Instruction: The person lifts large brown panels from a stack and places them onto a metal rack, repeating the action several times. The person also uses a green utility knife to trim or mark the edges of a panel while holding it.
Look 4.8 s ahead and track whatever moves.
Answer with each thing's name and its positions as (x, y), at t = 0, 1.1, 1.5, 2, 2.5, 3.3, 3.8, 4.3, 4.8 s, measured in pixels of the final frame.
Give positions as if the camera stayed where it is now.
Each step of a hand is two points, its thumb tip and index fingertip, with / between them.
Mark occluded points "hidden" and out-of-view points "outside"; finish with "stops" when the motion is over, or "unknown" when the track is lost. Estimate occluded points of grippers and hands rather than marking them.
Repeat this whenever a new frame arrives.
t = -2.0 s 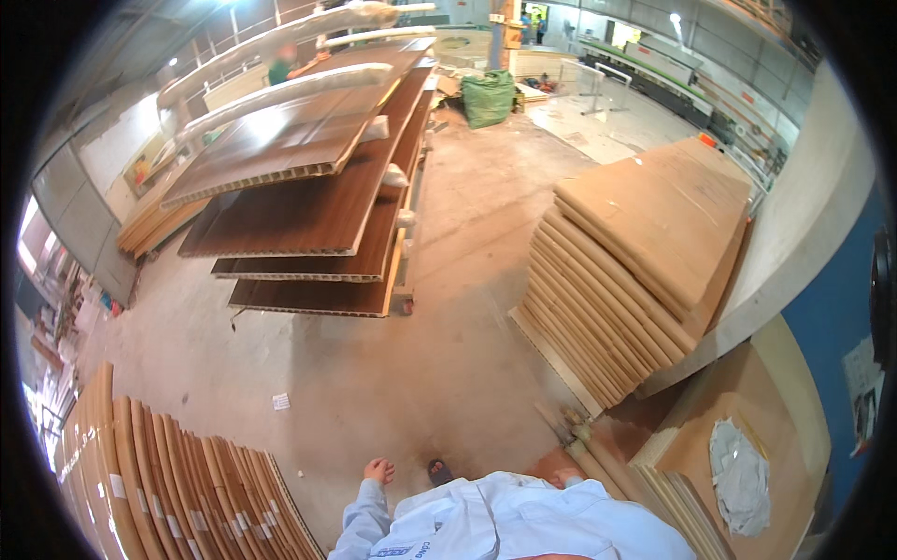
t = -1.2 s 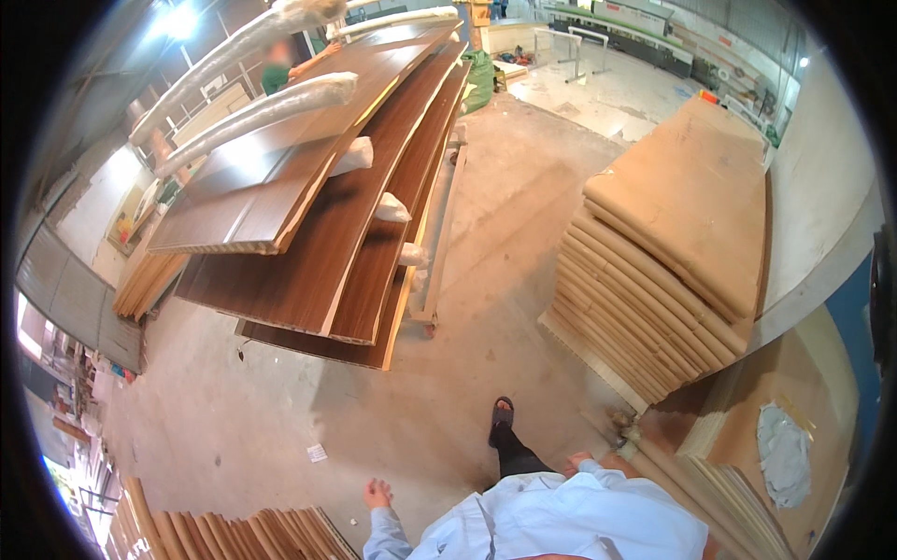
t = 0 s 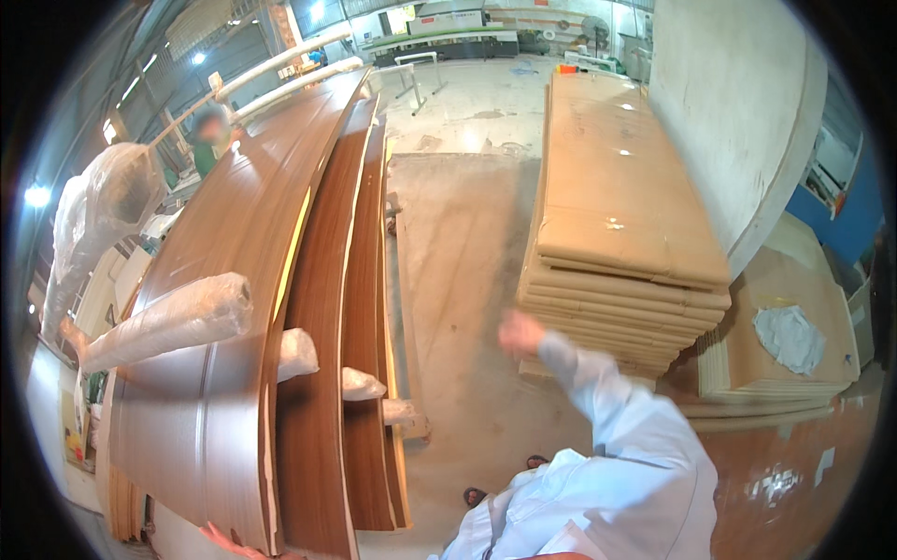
brown wood-grain door panel: (231, 238) (187, 292) (212, 278) (232, 275) (202, 326) (202, 335) (197, 342) (190, 323) (201, 321)
wheeled metal rack with padded arms, loaded with panels: (308, 287) (272, 323) (284, 318) (292, 321) (287, 346) (286, 348) (273, 356) (277, 339) (279, 337)
left hand: (243, 552)/(208, 525) (230, 531)/(202, 500) (221, 522)/(192, 489) (210, 508)/(191, 470) (234, 510)/(196, 473) (237, 488)/(221, 476) (235, 484)/(220, 473) (236, 482)/(222, 472) (237, 471)/(223, 463)
right hand: (503, 333)/(506, 318) (463, 438)/(465, 439) (429, 444)/(432, 445) (415, 478)/(414, 478) (433, 510)/(436, 510) (435, 557)/(435, 556) (433, 537)/(433, 534) outside outside/(461, 559)

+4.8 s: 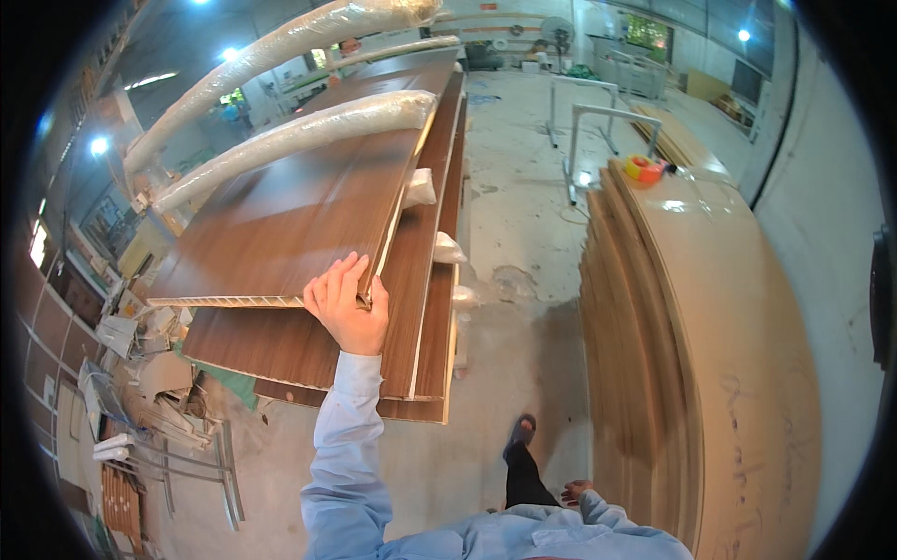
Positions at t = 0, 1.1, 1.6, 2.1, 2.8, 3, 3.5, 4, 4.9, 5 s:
brown wood-grain door panel: (336, 161) (300, 152) (327, 127) (384, 80) (368, 79) (348, 73) (353, 74) (375, 69) (421, 58) (423, 58)
wheeled metal rack with padded arms, loaded with panels: (378, 210) (324, 195) (343, 162) (396, 105) (374, 103) (353, 97) (358, 99) (382, 90) (438, 75) (439, 75)
left hand: (375, 280)/(365, 261) (362, 239)/(347, 222) (386, 180)/(378, 169) (401, 145)/(395, 136) (421, 114)/(413, 103) (399, 112)/(391, 102) (378, 102)/(371, 94) (405, 104)/(395, 91) (420, 96)/(416, 88) (420, 96)/(415, 88)
right hand: (567, 485)/(565, 487) (464, 282)/(461, 278) (519, 338)/(519, 340) (498, 274)/(497, 278) (478, 219)/(473, 221) (477, 207)/(475, 211) (524, 279)/(527, 281) unknown

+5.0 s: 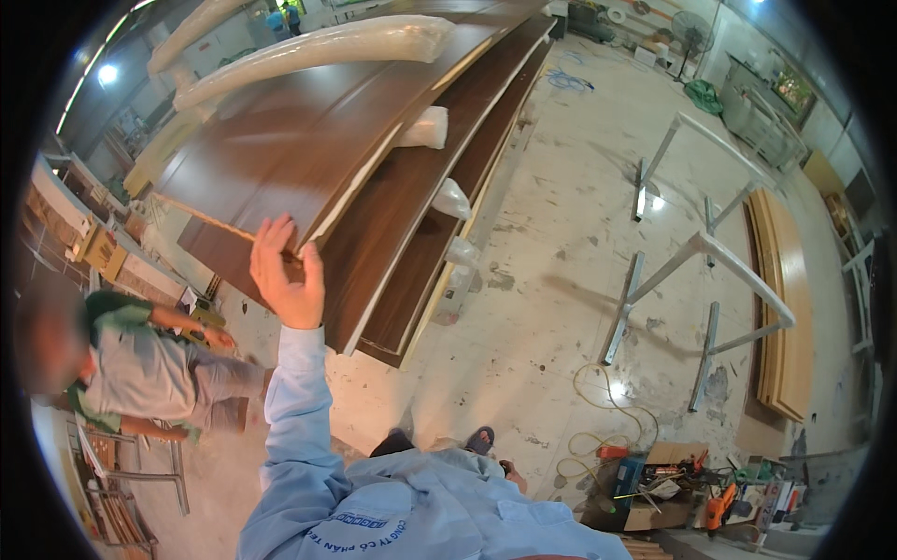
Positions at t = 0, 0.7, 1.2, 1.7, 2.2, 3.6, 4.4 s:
brown wood-grain door panel: (343, 91) (375, 85) stops
wheeled metal rack with padded arms, loaded with panels: (390, 154) (413, 147) stops
green utility knife: hidden hidden hidden (560, 166) (495, 101) (533, 100) (526, 114)
left hand: (308, 246)/(292, 226) (284, 246)/(286, 235) (354, 252)/(335, 246) (265, 252)/(253, 245) (267, 272)/(242, 290) (477, 134)/(470, 140) (439, 164)/(441, 173)

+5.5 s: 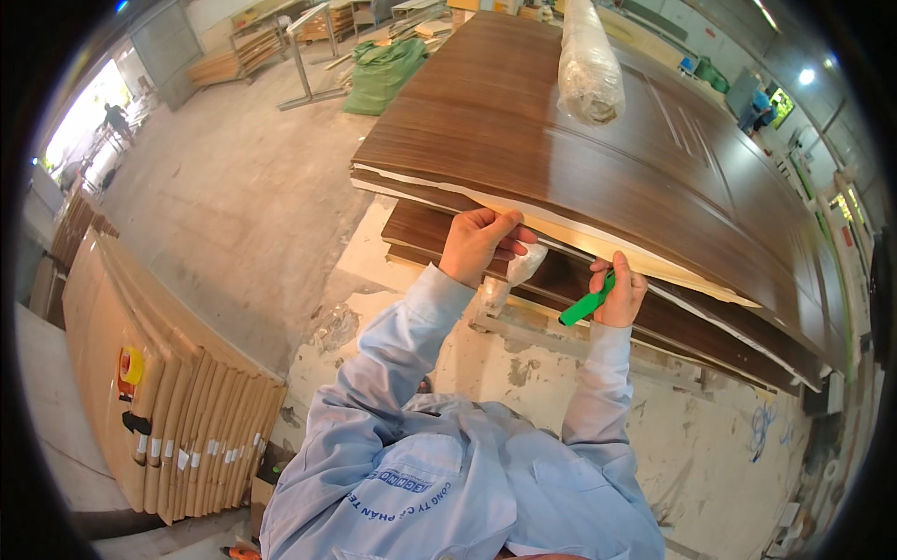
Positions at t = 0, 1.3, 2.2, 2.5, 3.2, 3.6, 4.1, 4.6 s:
left hand: (518, 212)/(524, 225) (438, 192)/(451, 205) (402, 181)/(404, 197) (357, 185)/(359, 179) (369, 181)/(367, 168) (367, 189)/(359, 178) (365, 174)/(355, 169) (361, 187)/(361, 177)
right hand: (623, 252)/(602, 270) (627, 252)/(604, 264) (627, 247)/(605, 255) (630, 252)/(608, 264) (639, 250)/(621, 264) (638, 256)/(614, 270) stops

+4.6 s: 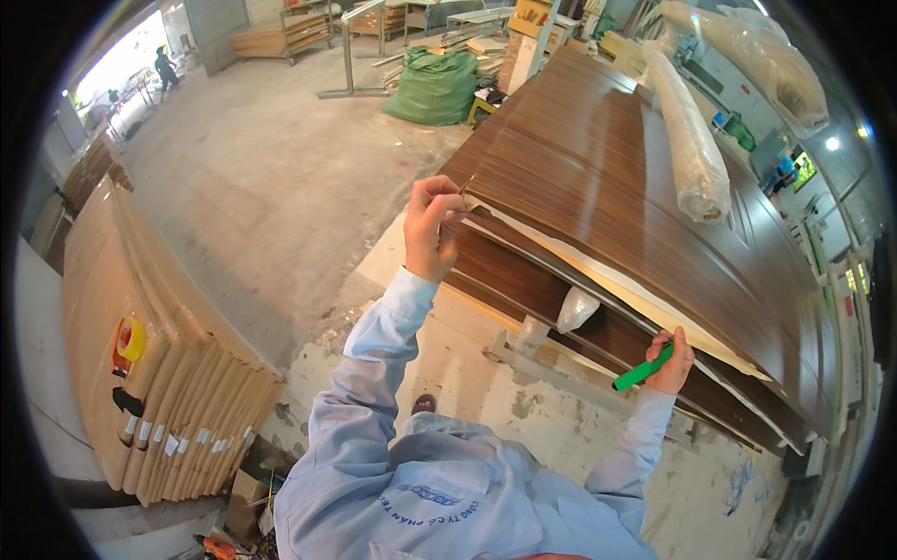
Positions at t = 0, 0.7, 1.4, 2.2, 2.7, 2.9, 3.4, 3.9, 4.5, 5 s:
green utility knife: (642, 370) (642, 369) (637, 372) (673, 426) (619, 439) (594, 419) (783, 430) outside (561, 495) (547, 487)
left hand: (455, 215)/(463, 207) (468, 213)/(474, 199) (454, 207)/(460, 201) (542, 300)/(547, 289) (592, 436)/(591, 435) (572, 423)/(573, 418) (540, 332)/(563, 309) (518, 189)/(523, 178) (509, 183)/(519, 184) (490, 183)/(513, 181)
right hand: (684, 328)/(664, 337) (685, 327)/(667, 337) (666, 324)/(643, 328) (722, 424)/(720, 414) (653, 407)/(638, 399) (607, 416)/(608, 409) (727, 473)/(733, 456) outside (549, 489)/(544, 500) (535, 464)/(538, 457)

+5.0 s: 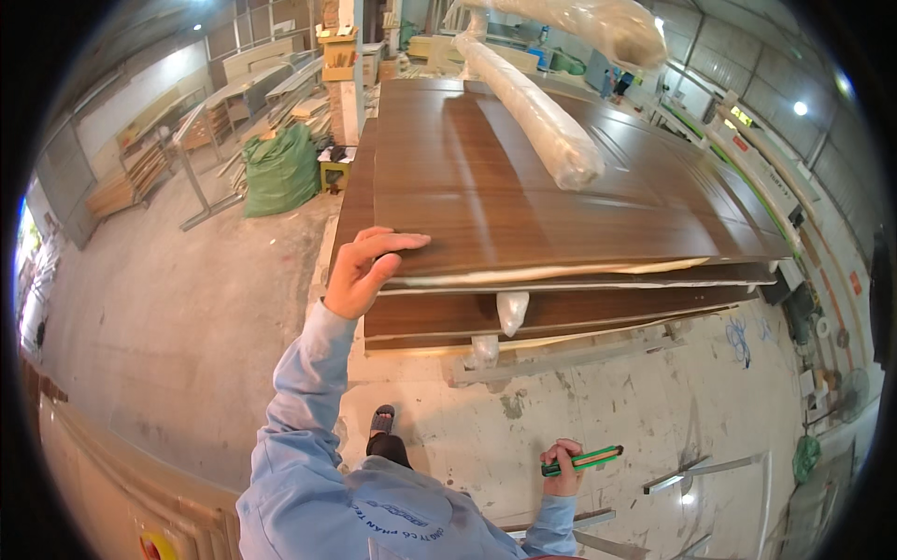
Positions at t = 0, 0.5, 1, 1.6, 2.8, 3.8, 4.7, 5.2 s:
brown wood-grain door panel: (589, 182) (589, 182) (589, 182) (611, 193) (613, 207) (611, 205) (624, 204) (630, 203)
green utility knife: (584, 459) (665, 558) (514, 465) (395, 390) (382, 353) (379, 346) (379, 328) (389, 333)
left hand: (392, 258)/(409, 243) (421, 296)/(474, 276) (337, 125)/(350, 124) (359, 91)/(372, 98) (389, 82)/(404, 89) (391, 86)/(405, 91) (398, 83)/(407, 88) (400, 81)/(409, 86)
right hand: (562, 449)/(560, 443) (679, 535)/(686, 531) (529, 448)/(525, 430) (405, 379)/(456, 383) (387, 345)/(437, 339) (389, 336)/(433, 338) (395, 300)/(433, 317) (400, 296)/(432, 315)

